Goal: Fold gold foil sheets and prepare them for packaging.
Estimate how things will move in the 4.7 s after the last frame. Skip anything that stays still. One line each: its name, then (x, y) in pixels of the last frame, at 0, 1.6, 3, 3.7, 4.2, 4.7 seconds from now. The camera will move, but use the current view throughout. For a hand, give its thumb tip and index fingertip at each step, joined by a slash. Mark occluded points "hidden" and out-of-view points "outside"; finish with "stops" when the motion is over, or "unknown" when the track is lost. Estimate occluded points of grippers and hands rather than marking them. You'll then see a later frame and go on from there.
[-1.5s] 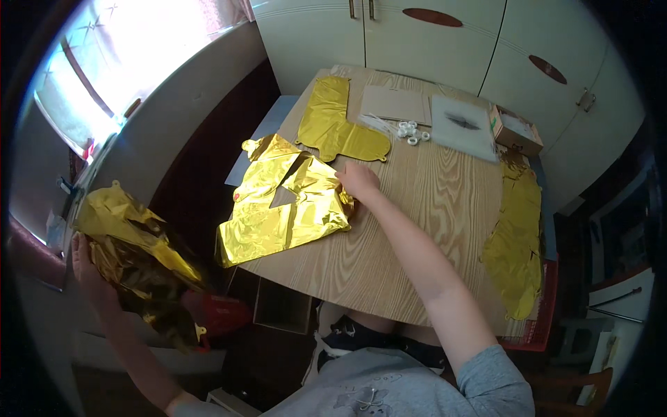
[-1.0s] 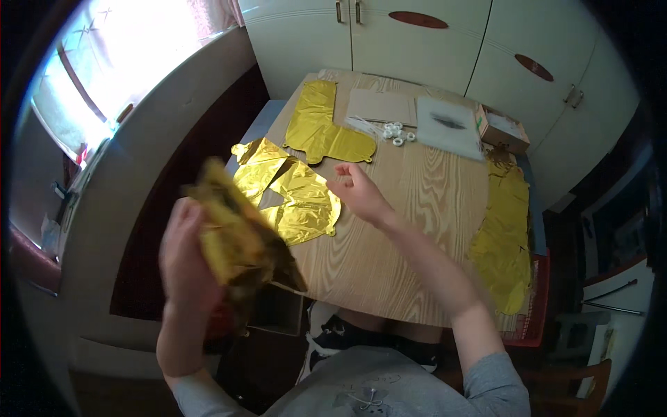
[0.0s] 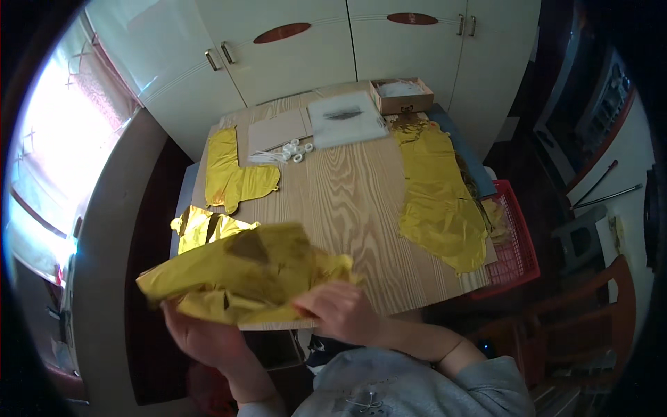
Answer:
gold foil letter A balloon: (248, 273) (362, 245) (268, 240) stops
wide tapered gold foil balloon: (440, 200) (437, 189) (365, 237) (360, 230) (355, 236) (355, 236)
left hand: (165, 306)/(169, 280) (321, 242)/(302, 210) (336, 215)/(329, 191) (310, 206)/(314, 195) (336, 223)/(328, 199) (342, 232)/(332, 205)
right hand: (304, 310)/(296, 295) (425, 236)/(425, 214) (345, 302)/(340, 290) (344, 297)/(339, 276) (366, 264)/(363, 244) (402, 260)/(398, 242)

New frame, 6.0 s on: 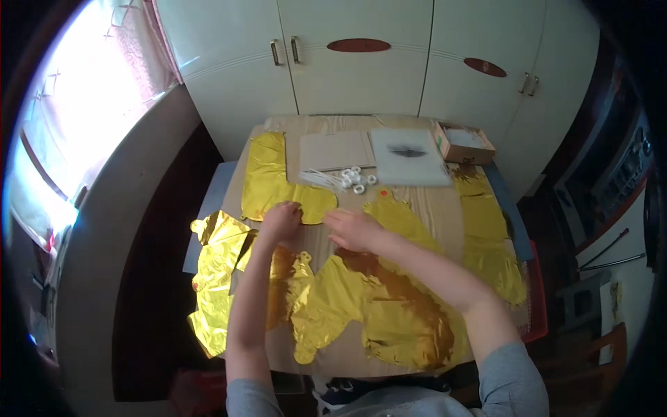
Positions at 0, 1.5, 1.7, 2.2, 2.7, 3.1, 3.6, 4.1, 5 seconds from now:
left hand: (297, 212)/(298, 208) (299, 208)/(298, 207) (296, 206)/(295, 205) (294, 204)/(292, 206) (275, 199)/(275, 202) (281, 198)/(279, 202) (292, 205)/(282, 187) (298, 213)/(298, 210) (271, 191)/(271, 191)
right hand: (333, 237)/(329, 223) (323, 211)/(320, 209) (320, 225)/(317, 224) (330, 221)/(335, 209) (334, 222)/(329, 215) (327, 213)/(329, 210) (321, 206)/(326, 204) (315, 198)/(317, 191) (319, 213)/(314, 197)

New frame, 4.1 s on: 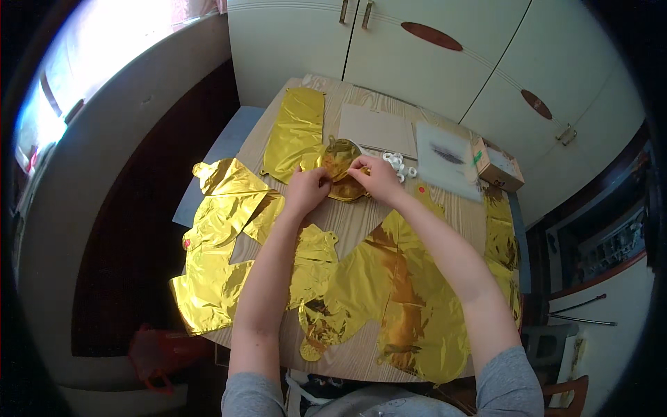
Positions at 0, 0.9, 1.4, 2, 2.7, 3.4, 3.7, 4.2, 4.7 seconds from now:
gold foil letter L balloon: (300, 152) (311, 146) (279, 120) (283, 110) (240, 41) (327, 202) (351, 322) (409, 339) (424, 352)
left hand: (328, 183)/(327, 180) (304, 150)/(303, 149) (248, 127)/(252, 128) (250, 123)/(251, 121) (213, 17)/(214, 9) (320, 278)/(328, 271) (393, 390)/(395, 382) (427, 396)/(437, 386) (433, 401)/(443, 391)
right hand: (353, 172)/(357, 166) (349, 189)/(346, 171) (347, 190)/(345, 171) (290, 175)/(291, 157) (279, 176)/(276, 158) (339, 147)/(287, 163) (316, 226)/(301, 227) (394, 262)/(381, 254) (445, 399)/(453, 372)

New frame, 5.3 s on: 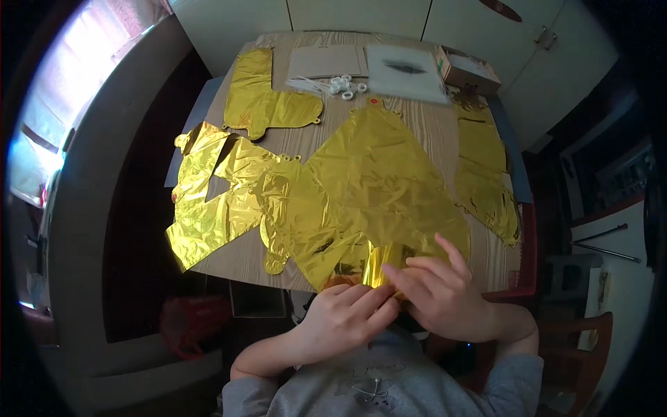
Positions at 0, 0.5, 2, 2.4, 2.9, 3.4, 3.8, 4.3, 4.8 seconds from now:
gold foil letter L balloon: (349, 250) (352, 263) (385, 222) (378, 226) (380, 225) (382, 227) (381, 228) (381, 232) (386, 228)
left hand: (378, 317)/(384, 302) (352, 323)/(343, 321) (346, 151)/(339, 132) (353, 157)/(356, 139) (359, 161)/(361, 153) (381, 186)/(383, 159) (381, 194)/(384, 161) (378, 194)/(382, 161) unknown
right hand: (399, 306)/(383, 266) (401, 312)/(386, 299) (442, 285)/(438, 278) (430, 290)/(424, 284) (434, 294)/(432, 287) (433, 294)/(431, 288) (434, 293)/(431, 288) (438, 305)/(436, 291) (417, 179)/(425, 160)

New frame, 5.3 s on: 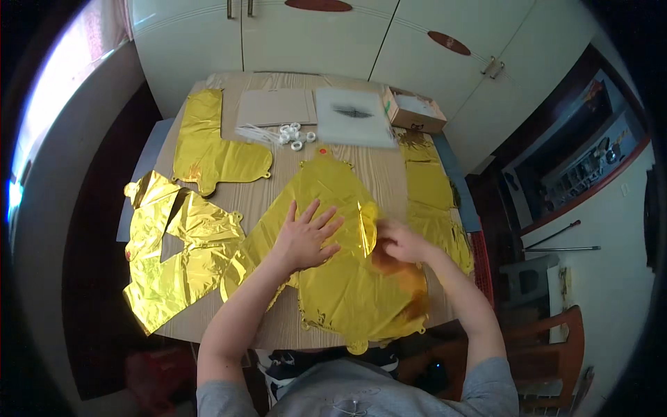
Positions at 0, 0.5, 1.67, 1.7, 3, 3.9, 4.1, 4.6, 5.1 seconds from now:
gold foil letter L balloon: (349, 273) (345, 277) (341, 278) (341, 279) (348, 283) (353, 286) (358, 283) (347, 281) (341, 279)
left hand: (337, 246)/(338, 217) (335, 246)/(326, 220) (349, 242)/(354, 223) (349, 240)/(354, 221) (349, 248)/(357, 223) (344, 271)/(357, 238) (344, 275)/(358, 244) (336, 275)/(348, 257) (331, 285)/(324, 277)
right hand: (380, 246)/(374, 238) (358, 251)/(356, 218) (356, 263)/(351, 199) (356, 263)/(351, 198) (413, 336)/(430, 324) (414, 323)/(414, 324) (400, 327)/(409, 325) (334, 330)/(338, 323) (332, 333)/(333, 328)

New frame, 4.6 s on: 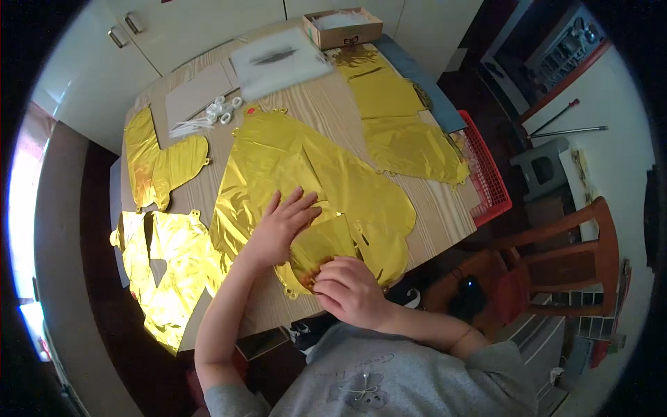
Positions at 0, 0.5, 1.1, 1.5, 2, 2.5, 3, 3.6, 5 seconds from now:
left hand: (309, 231)/(316, 208) (306, 244)/(298, 238) (300, 244)/(296, 240) (298, 244)/(292, 241) (298, 245)/(292, 240) (298, 243)/(292, 238) (296, 248)/(291, 242) (305, 251)/(304, 239) (358, 278)/(335, 224)
right hand: (320, 294)/(318, 287) (320, 297)/(317, 292) (354, 253)/(348, 236) (352, 257)/(344, 237) (351, 263)/(343, 238) (353, 273)/(342, 224) (352, 276)/(340, 224) (353, 276)/(340, 223) (387, 290)/(382, 244)

